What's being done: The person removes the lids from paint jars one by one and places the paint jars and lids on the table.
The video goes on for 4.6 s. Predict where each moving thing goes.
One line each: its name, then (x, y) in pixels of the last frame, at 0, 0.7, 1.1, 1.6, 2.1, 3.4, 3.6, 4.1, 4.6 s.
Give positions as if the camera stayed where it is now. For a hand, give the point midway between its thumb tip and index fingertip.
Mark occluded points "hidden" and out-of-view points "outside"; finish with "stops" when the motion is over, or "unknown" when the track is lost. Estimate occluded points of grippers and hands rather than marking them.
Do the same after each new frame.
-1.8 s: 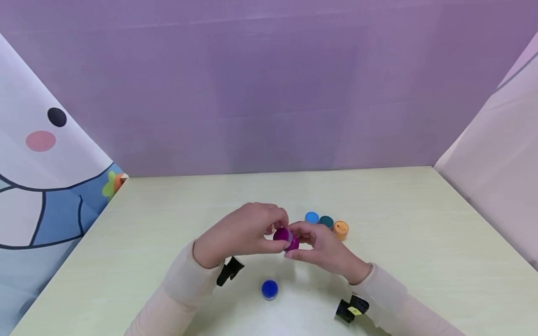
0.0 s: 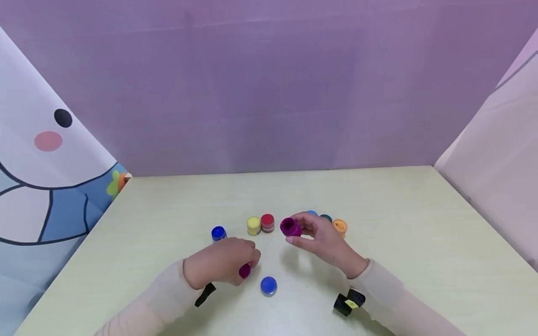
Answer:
purple paint jar: (291, 228) (290, 229) (289, 231) (285, 240) (284, 244) (279, 248) (275, 245) (259, 235) (249, 227)
purple jar lid: (245, 271) (244, 283) stops
left hand: (244, 276) (245, 287) (248, 268) (262, 245) (276, 246) (279, 252) (275, 248) (260, 239) (248, 231)
right hand: (285, 233) (286, 234) (284, 236) (280, 244) (279, 248) stops

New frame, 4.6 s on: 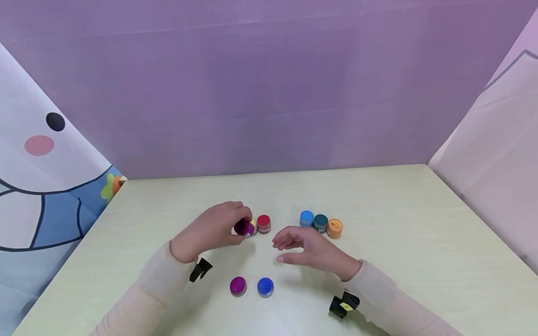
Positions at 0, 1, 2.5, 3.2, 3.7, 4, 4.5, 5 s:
purple paint jar: (245, 228) (231, 226) hidden hidden hidden hidden (227, 223) (227, 223)
yellow paint jar with lid: (254, 224) (254, 224) (254, 224) (251, 225) (250, 225) (260, 231) (277, 238) (279, 236)
left hand: (244, 232) (231, 230) (247, 225) (251, 226) (251, 227) (262, 233) (276, 240) (279, 239)
right hand: (274, 252) (274, 253) (273, 253) (274, 251) (278, 242) stops

